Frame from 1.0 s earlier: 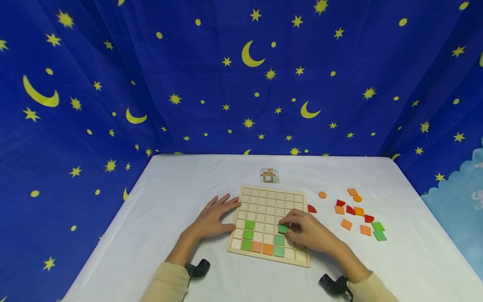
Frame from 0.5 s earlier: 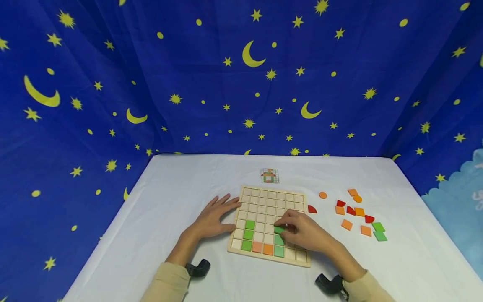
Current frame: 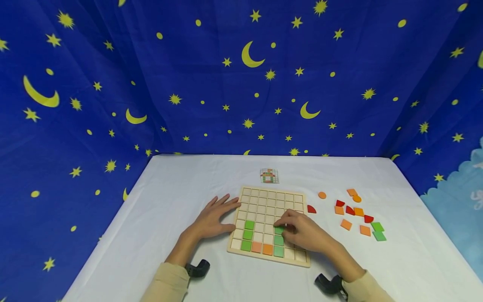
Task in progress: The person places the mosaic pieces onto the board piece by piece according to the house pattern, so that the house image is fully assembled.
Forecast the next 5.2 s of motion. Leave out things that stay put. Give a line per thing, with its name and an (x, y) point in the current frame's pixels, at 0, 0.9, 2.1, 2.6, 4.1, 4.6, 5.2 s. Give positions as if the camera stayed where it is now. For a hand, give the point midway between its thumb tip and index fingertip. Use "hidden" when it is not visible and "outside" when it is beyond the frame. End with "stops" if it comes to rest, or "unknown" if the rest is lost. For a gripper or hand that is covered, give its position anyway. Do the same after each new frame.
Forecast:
right hand: (277, 230) (280, 229) (286, 229) (306, 224) (343, 224) (343, 225) (336, 226)

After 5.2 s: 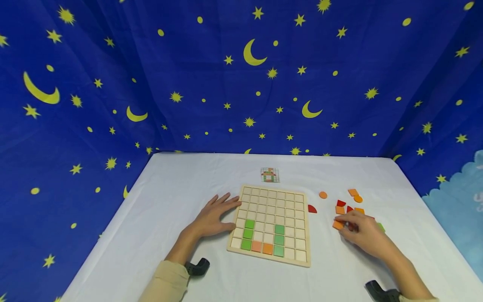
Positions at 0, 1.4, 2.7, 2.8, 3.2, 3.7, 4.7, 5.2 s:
orange square tile: (338, 225) (320, 228) (307, 226) (306, 226) (300, 225) (294, 223) (283, 221) (280, 220)
right hand: (336, 226) (317, 229) (305, 226) (304, 226) (298, 224) (291, 223) (281, 221) (277, 220)

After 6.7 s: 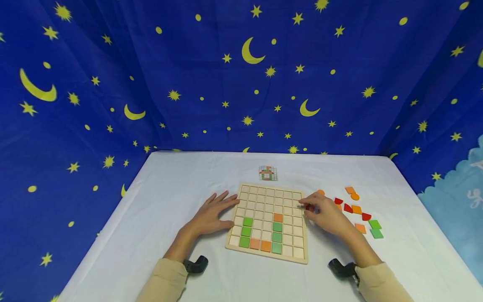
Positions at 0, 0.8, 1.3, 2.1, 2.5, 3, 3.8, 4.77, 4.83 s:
red quarter-circle tile: (310, 207) (309, 208) (309, 211) (310, 212) (309, 211) (305, 213) (293, 217) (287, 219) (287, 219)
right hand: (300, 207) (308, 208) (308, 209) (306, 213) (305, 213) (301, 214) (289, 218) stops

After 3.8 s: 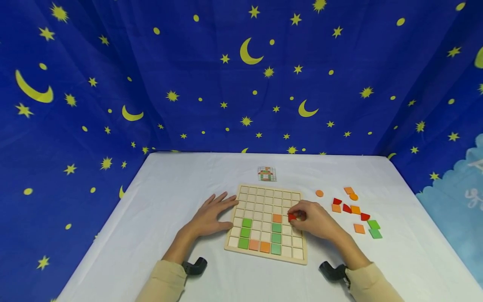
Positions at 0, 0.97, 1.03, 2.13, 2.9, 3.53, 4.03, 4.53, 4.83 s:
orange square tile: (336, 208) (336, 208) (336, 208) hidden (336, 208) (334, 211) (328, 211) (320, 211) (313, 211)
right hand: (288, 219) (285, 220) (286, 220) (326, 213) (335, 210) (334, 211) (326, 212) (319, 212) (312, 212)

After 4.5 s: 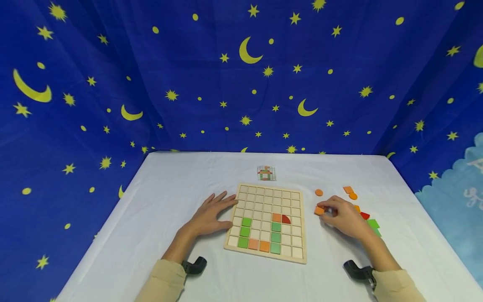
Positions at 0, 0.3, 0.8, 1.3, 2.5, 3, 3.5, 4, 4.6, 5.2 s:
orange square tile: (319, 211) (313, 211) (304, 211) (295, 211) (274, 213) (269, 214) stops
right hand: (318, 212) (311, 212) (302, 212) (293, 212) (272, 214) (266, 216) (263, 218) (272, 214) (298, 214) (320, 218)

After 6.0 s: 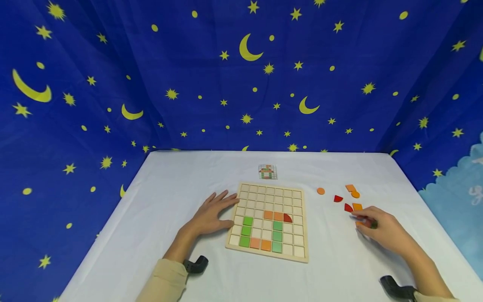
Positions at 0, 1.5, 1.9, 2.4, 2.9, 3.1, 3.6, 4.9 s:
orange square tile: (359, 224) (333, 221) (324, 219) (315, 219) (305, 218) (300, 218) (290, 215) (263, 214)
right hand: (352, 222) (331, 222) (322, 221) (313, 220) (303, 220) (298, 219) (288, 215) (260, 215)

